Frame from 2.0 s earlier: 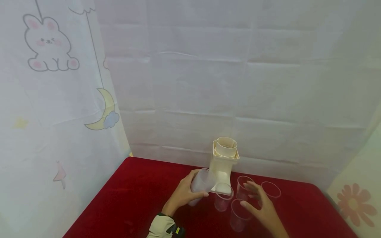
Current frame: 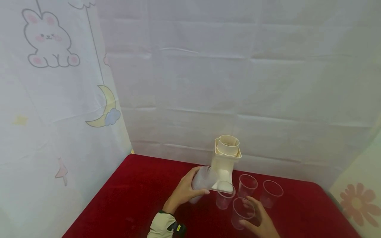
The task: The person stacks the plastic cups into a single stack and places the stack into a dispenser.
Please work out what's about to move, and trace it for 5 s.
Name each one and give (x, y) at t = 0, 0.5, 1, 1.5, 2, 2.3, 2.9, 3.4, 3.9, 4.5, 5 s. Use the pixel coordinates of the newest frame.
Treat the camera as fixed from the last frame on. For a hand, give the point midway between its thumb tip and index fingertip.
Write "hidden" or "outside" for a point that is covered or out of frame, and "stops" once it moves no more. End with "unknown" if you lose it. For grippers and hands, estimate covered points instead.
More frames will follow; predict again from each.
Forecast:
clear plastic cup: (242, 214) (242, 212) (245, 209) (248, 207) (249, 204) (250, 201) (251, 196) (252, 193) (251, 190) (249, 187) (246, 183)
right hand: (248, 208) (247, 207) (250, 204) (254, 202) (255, 199) (256, 197) (257, 192) (260, 191) (258, 187) (256, 185) (253, 181)

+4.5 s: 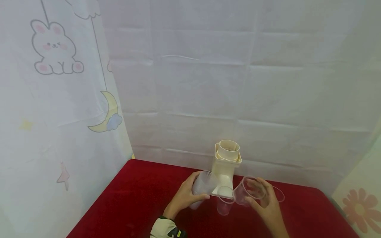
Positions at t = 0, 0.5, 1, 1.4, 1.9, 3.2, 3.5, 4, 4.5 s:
clear plastic cup: (249, 191) (247, 187) (244, 184) (239, 180) (237, 180) (222, 175) (221, 175) (220, 177) (218, 179)
right hand: (256, 189) (254, 186) (251, 183) (247, 179) (245, 179) (230, 173) (229, 175) (227, 175) (225, 176)

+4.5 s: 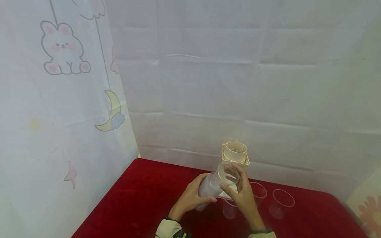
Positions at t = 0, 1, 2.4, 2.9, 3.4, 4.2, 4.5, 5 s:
clear plastic cup: (224, 178) (219, 181) (216, 184) (213, 184) (214, 184) hidden hidden hidden
right hand: (231, 176) (227, 179) (223, 182) (223, 183) (224, 183) (232, 185) (234, 185) (240, 185)

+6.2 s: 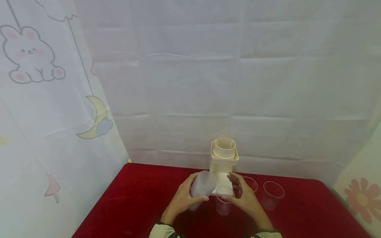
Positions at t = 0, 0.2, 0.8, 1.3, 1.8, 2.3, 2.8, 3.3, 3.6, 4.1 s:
clear plastic cup: (224, 200) (224, 200) (224, 200) (224, 200) (224, 200) (224, 198) (226, 193) (227, 191) (228, 191) (231, 187)
right hand: (231, 185) (231, 187) (229, 192) (228, 194) (228, 195) (227, 194) (229, 189) (230, 188) (231, 187) (234, 185)

